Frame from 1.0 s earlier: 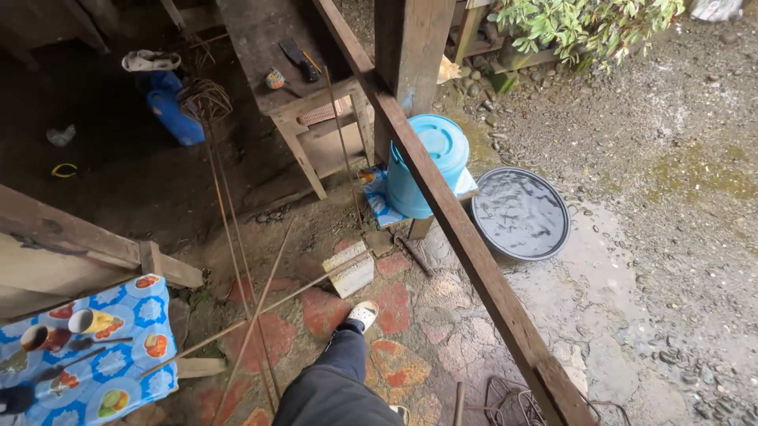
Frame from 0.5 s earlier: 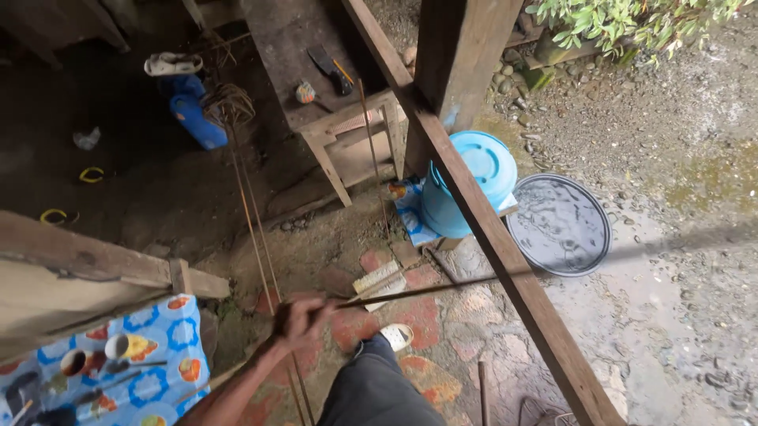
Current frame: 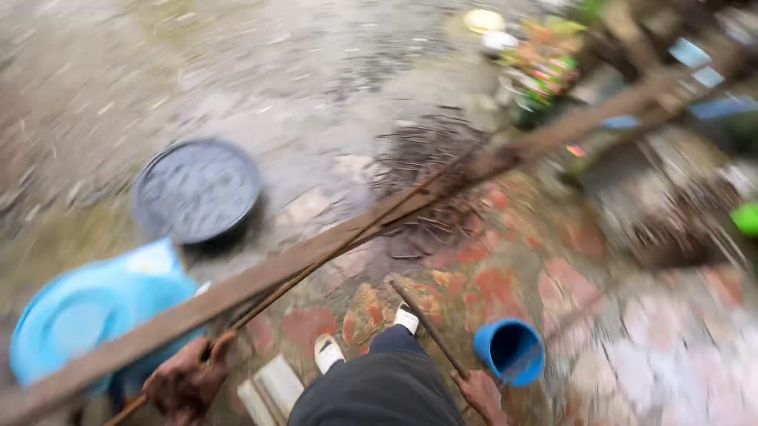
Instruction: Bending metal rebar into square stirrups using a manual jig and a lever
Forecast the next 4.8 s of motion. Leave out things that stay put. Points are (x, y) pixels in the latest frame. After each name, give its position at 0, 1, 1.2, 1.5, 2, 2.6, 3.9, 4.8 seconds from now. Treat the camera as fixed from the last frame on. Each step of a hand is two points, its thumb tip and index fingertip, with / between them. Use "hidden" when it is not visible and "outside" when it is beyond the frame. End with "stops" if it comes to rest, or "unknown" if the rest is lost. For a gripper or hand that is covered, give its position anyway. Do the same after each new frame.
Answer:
straight rusty rebar rod: (310, 270) (373, 218) (382, 210) (372, 224) (384, 224) (382, 217) (357, 235) (384, 226)
metal pipe bending lever: (448, 353) (609, 241) (583, 243) (568, 232) (569, 229) (575, 202) (573, 185) (531, 132)
right hand: (455, 376)/(463, 392) (594, 220)/(606, 189) (566, 230)/(572, 199) (560, 227)/(567, 198) (560, 225)/(570, 198) (579, 214)/(575, 193) (576, 201)/(581, 209) (558, 132)/(559, 126)

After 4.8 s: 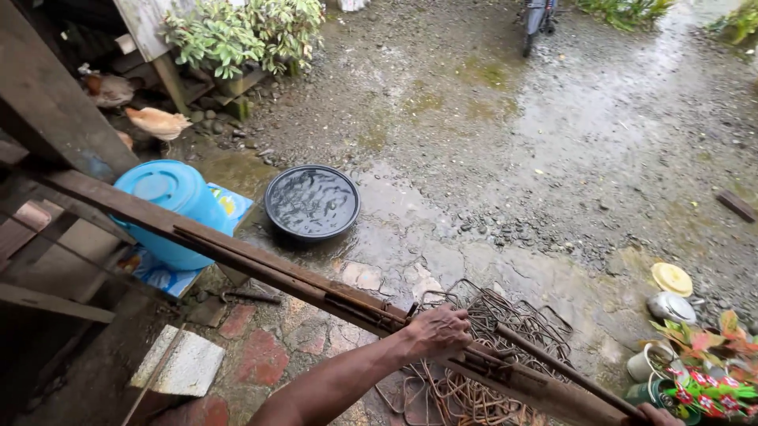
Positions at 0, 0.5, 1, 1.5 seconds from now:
straight rusty rebar rod: (326, 292) (322, 287) (342, 282) (366, 293)
metal pipe bending lever: (586, 385) (630, 415) (642, 411) outside
left hand: (464, 352)/(455, 341) (440, 326)/(433, 300) (438, 320)/(430, 299) (455, 332)/(466, 324)
right hand: (621, 415)/(629, 412) outside (653, 424)/(644, 418) outside

